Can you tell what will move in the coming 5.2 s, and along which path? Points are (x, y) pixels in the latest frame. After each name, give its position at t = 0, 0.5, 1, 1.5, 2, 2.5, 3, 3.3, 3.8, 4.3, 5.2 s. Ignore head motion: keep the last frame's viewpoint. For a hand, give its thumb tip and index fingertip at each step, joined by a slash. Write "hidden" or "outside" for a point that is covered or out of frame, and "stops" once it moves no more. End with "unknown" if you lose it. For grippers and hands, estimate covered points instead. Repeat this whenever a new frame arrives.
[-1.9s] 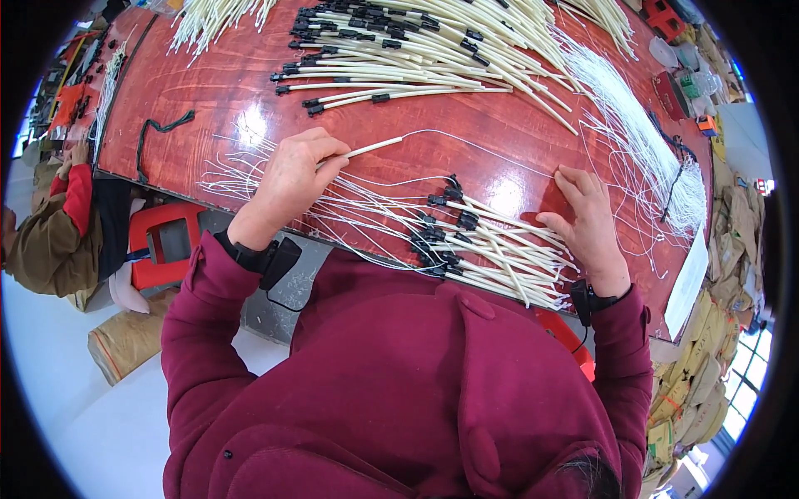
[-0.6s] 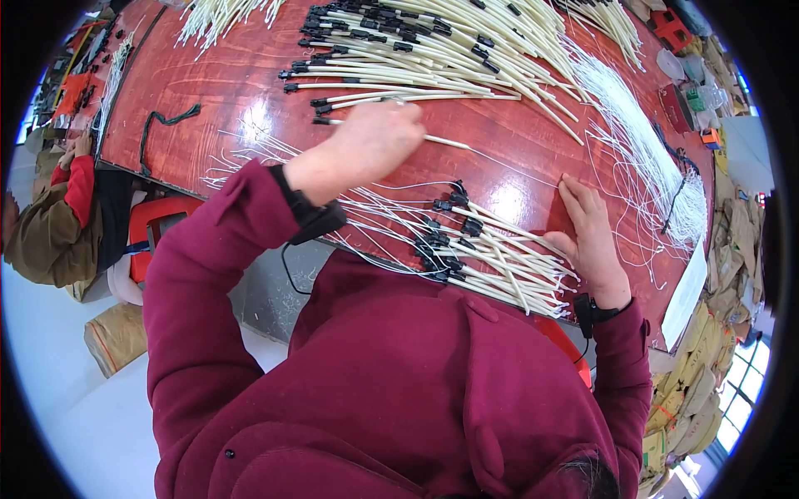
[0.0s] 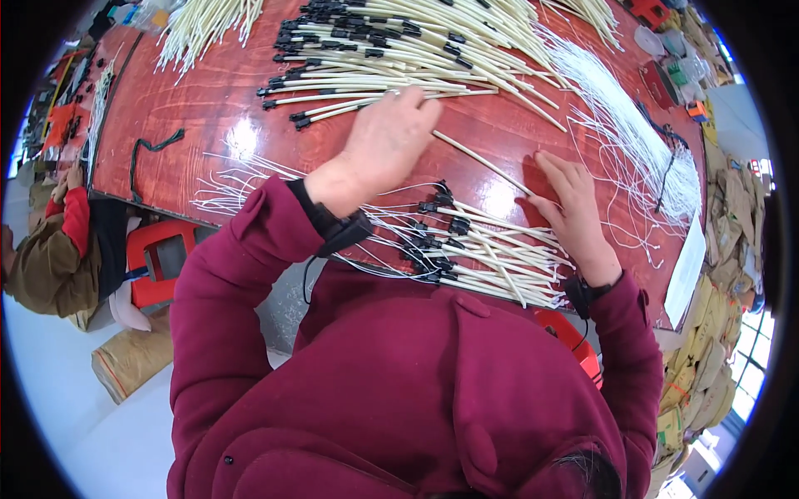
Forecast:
cream tube with black connector: (472, 155) (501, 197) (482, 218) hidden hidden hidden hidden hidden hidden hidden hidden
cream tube with black connector: (512, 90) (512, 90) (512, 90) (512, 90) (512, 90) (512, 90) (519, 99) (472, 107) (290, 185) (299, 186) (472, 154)
thin white string: (532, 196) (384, 143) (363, 192) hidden hidden hidden hidden hidden hidden hidden hidden
thin white string: hidden hidden (576, 154) (559, 185) (500, 164) (475, 176) (512, 186) (494, 180) (466, 172) (466, 171) (538, 206)
left hand: (428, 133)/(429, 121) (247, 96)/(243, 95) (274, 123)/(267, 108) (545, 173)/(553, 162) (440, 138)/(440, 132) (441, 119)/(434, 103) (537, 125)/(541, 120) (488, 117)/(500, 107) (322, 177)/(328, 167) (335, 178)/(340, 169) (502, 188)/(505, 182)
right hand: (533, 197)/(540, 158) (558, 218)/(563, 220) (584, 197)/(592, 171) (561, 227)/(574, 191) (548, 235)/(568, 188) (543, 245)/(558, 187) (541, 245)/(557, 189) (545, 243)/(560, 190) (543, 240)/(559, 188) (541, 240)/(560, 188) (524, 244)/(545, 177)

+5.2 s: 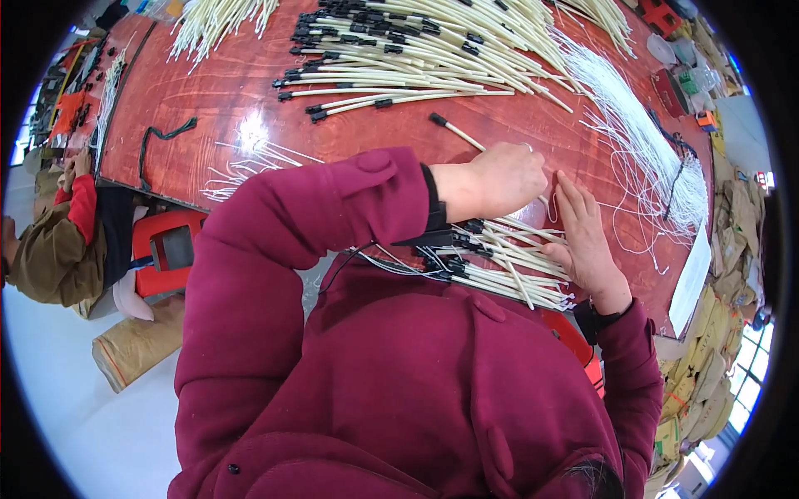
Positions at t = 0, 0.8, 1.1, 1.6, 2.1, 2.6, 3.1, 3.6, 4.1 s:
cream tube with black connector: (489, 155) (480, 163) (471, 163) (471, 163) (472, 163) (480, 166) (513, 221) hidden hidden
thin white string: (552, 210) (557, 184) (559, 172) (545, 186) (537, 191) (395, 136) (329, 177) hidden hidden
left hand: (518, 190)/(521, 184) (475, 168)/(478, 166) (467, 164)/(471, 162) (485, 174)/(488, 172) (402, 156)/(394, 142) (377, 132)/(382, 123) (224, 145)/(211, 126) (454, 247)/(471, 209) (438, 265)/(459, 229)
right hand: (537, 246)/(560, 181) (572, 240)/(571, 205) (557, 236)/(556, 199) (537, 238)/(538, 192) (537, 208)/(535, 169) (542, 182)/(542, 178) (564, 271)/(571, 252) (579, 241)/(587, 206) (607, 162)/(611, 143)

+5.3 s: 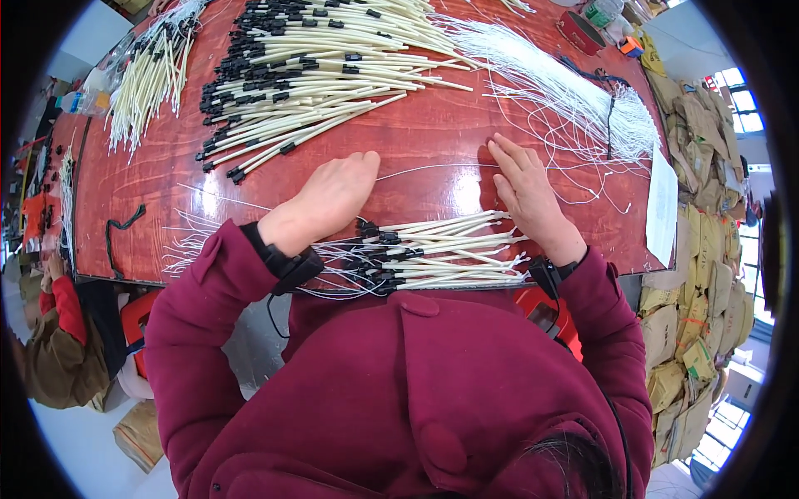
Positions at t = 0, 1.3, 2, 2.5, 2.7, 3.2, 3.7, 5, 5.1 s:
cream tube with black connector: (318, 128) (318, 128) (312, 135) (276, 180) (262, 207) (270, 211) hidden (274, 200) (273, 200)
thin white string: (437, 166) (419, 179) (415, 176) (418, 177) (411, 177) (413, 177) (414, 173) (416, 161) (416, 162)
left hand: (364, 178)/(364, 173) (343, 176)/(340, 165) (301, 121)/(302, 114) (328, 179)/(331, 167) (307, 192)/(308, 187) (313, 194)/(314, 189) unknown
right hand: (499, 179)/(493, 144) (502, 215)/(495, 174) (505, 208)/(496, 176) (507, 207)/(496, 175) (500, 207)/(494, 175) (501, 206)/(495, 174) (498, 210)/(493, 175) (501, 218)/(489, 182) (501, 218)/(490, 182)

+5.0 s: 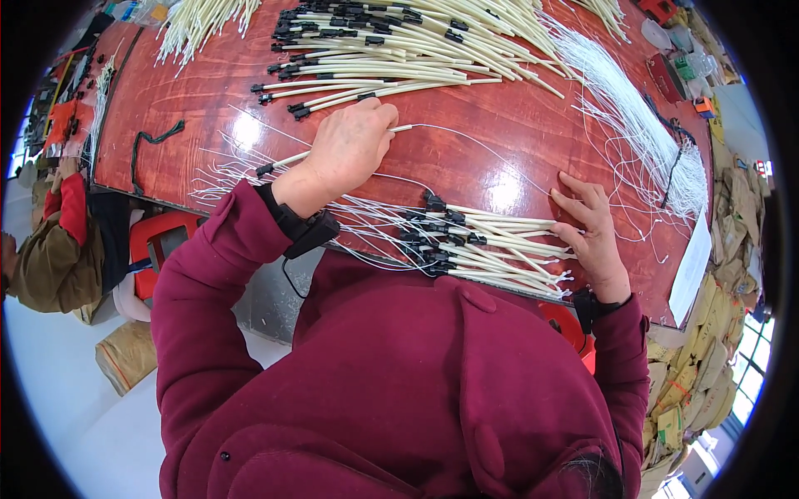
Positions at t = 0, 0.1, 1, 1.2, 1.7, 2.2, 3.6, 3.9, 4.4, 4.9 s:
cream tube with black connector: (333, 146) (333, 146) (325, 162) (326, 161) (331, 158) (338, 148) (334, 143) stops

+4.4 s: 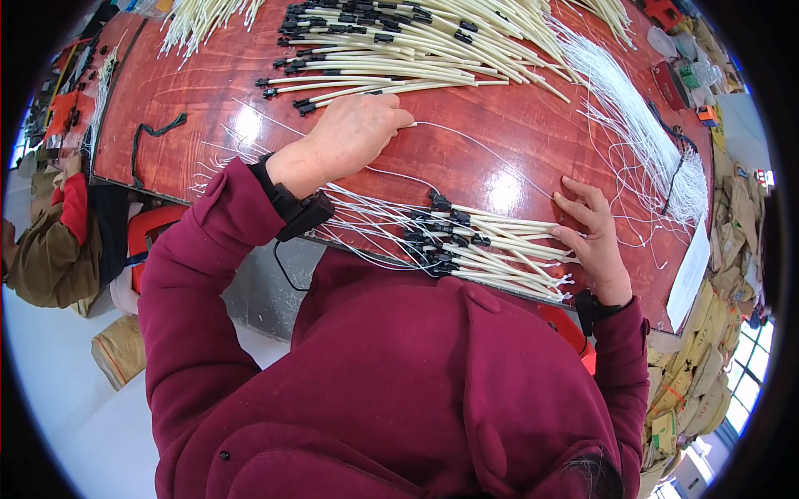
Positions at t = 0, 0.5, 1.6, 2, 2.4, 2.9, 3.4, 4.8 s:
cream tube with black connector: (338, 140) (339, 135) (462, 150) (465, 152) (462, 152) (456, 158) (504, 217) hidden
thin white string: (489, 148) hidden hidden (541, 183) (535, 180) (384, 146) (309, 172) hidden
left hand: (388, 128)/(405, 119) (388, 125)/(405, 116) (517, 195)/(515, 190) (411, 137)/(414, 113) (388, 139)/(391, 125) (383, 132)/(383, 127) (189, 144)/(186, 143) (440, 137)/(434, 133)

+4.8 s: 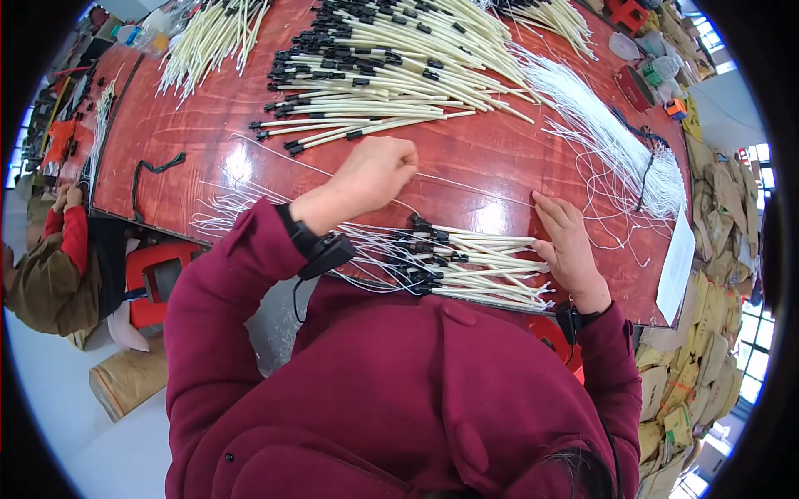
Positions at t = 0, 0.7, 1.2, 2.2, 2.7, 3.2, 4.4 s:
cream tube with black connector: (378, 126) (383, 127) (363, 151) (285, 186) (287, 182) (291, 179) (293, 165)
thin white string: (474, 188) (464, 192) (453, 189) (447, 184) stops
left hand: (416, 169)/(410, 165) (417, 135)/(418, 129) (373, 149)/(380, 143) (317, 181)/(319, 175) (318, 175)/(318, 171) (325, 171)/(326, 165) (327, 159)/(327, 152)

